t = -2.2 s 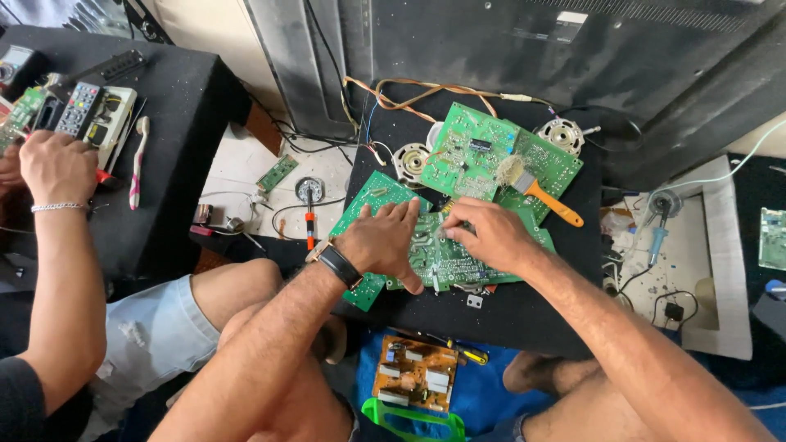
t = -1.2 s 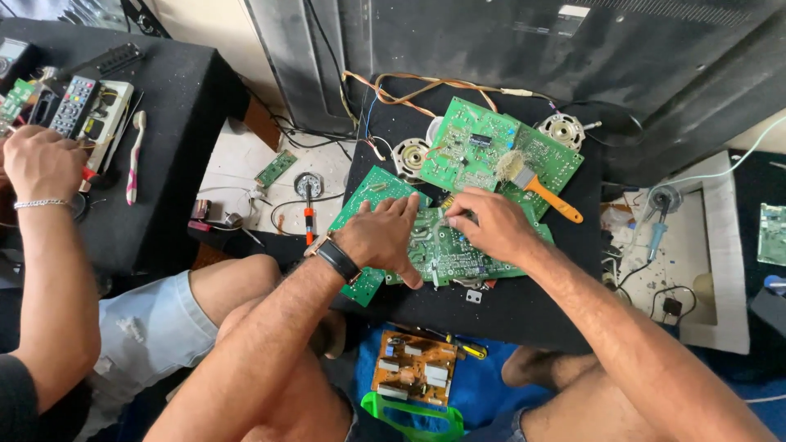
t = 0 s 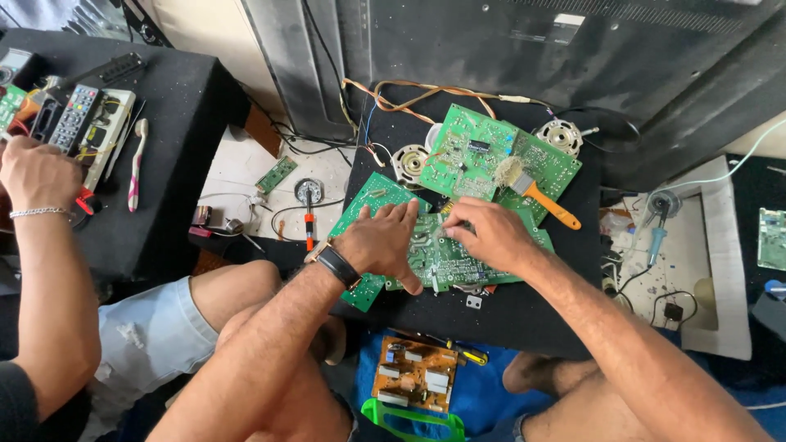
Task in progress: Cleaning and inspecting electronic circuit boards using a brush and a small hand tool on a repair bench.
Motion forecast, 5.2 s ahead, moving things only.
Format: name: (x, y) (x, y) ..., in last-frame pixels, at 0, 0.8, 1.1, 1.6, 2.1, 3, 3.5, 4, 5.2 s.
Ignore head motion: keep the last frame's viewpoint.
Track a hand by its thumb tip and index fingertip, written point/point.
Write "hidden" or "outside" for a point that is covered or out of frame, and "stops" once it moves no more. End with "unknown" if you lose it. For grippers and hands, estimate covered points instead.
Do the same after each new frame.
small thin metal blade tool: (442, 228) (447, 233) (442, 231) (480, 200) (476, 216) (464, 223) (458, 214) (448, 212) (440, 234)
left hand: (424, 297)/(414, 201) (424, 296)/(414, 201) (422, 295)/(414, 200) (443, 269)/(418, 192) (445, 229)/(429, 217) (437, 218)/(426, 200) (446, 304)/(430, 194) (446, 303)/(428, 193) (428, 306)/(431, 198)
right hand: (447, 231)/(448, 235) (453, 235)/(453, 236) (446, 233)/(448, 232) (484, 203)/(484, 200) (479, 217)/(482, 217) (470, 227)/(467, 227) (464, 219)/(463, 217) (454, 214)/(454, 216) (443, 234)/(444, 234)

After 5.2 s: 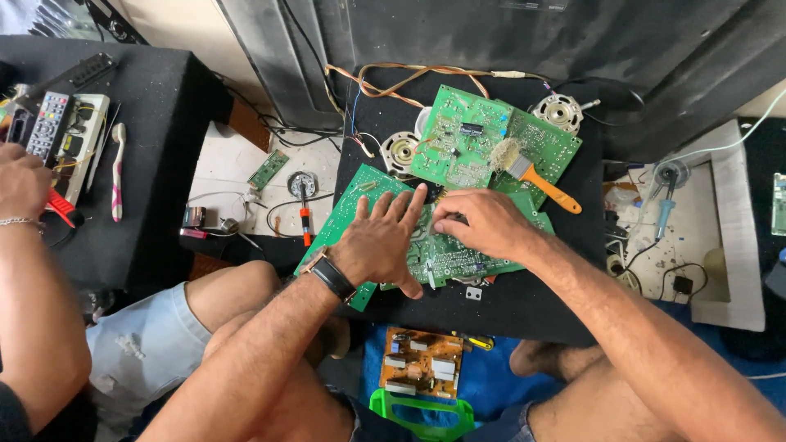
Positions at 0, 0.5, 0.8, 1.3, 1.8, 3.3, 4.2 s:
small thin metal blade tool: (432, 226) (433, 224) (433, 234) (433, 235) (433, 233) (435, 224) (509, 198)
right hand: (435, 226)/(437, 226) (435, 225)/(435, 223) (432, 234)/(431, 230) (430, 236)/(428, 230) (430, 238)/(427, 226) (434, 222)/(438, 224) (495, 216)/(511, 200)

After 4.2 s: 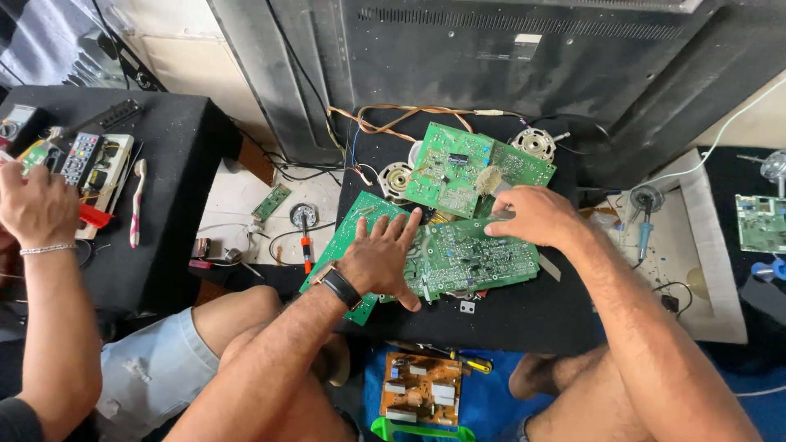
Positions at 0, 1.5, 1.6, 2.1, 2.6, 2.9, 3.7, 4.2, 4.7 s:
small thin metal blade tool: (496, 217) (488, 246) (488, 247) (489, 247) (494, 249) stops
left hand: (422, 313)/(416, 210) (448, 296)/(459, 252) (448, 296)/(459, 251) (444, 293)/(455, 251) (444, 297)/(458, 254) (445, 299)/(457, 255) (442, 291)/(454, 250) stops
right hand: (485, 234)/(498, 220) (492, 249)/(496, 253) (490, 248)/(499, 253) (490, 246)/(501, 253) (497, 253)/(501, 257) (495, 254)/(501, 257) (496, 251)/(504, 258) stops

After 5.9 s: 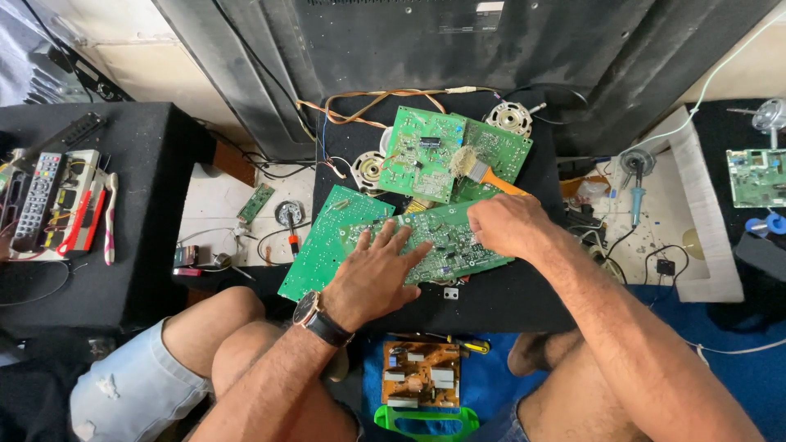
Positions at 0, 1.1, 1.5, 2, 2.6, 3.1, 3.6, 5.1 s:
small thin metal blade tool: (475, 237) (473, 234) (468, 237) (466, 237) (465, 238) (465, 240) stops
right hand: (479, 239)/(480, 241) (474, 236)/(480, 240) (471, 240)/(477, 244) (472, 239)/(482, 245) (471, 238)/(481, 244) (473, 242)/(484, 245) (468, 238)/(467, 246) (463, 241)/(462, 246)

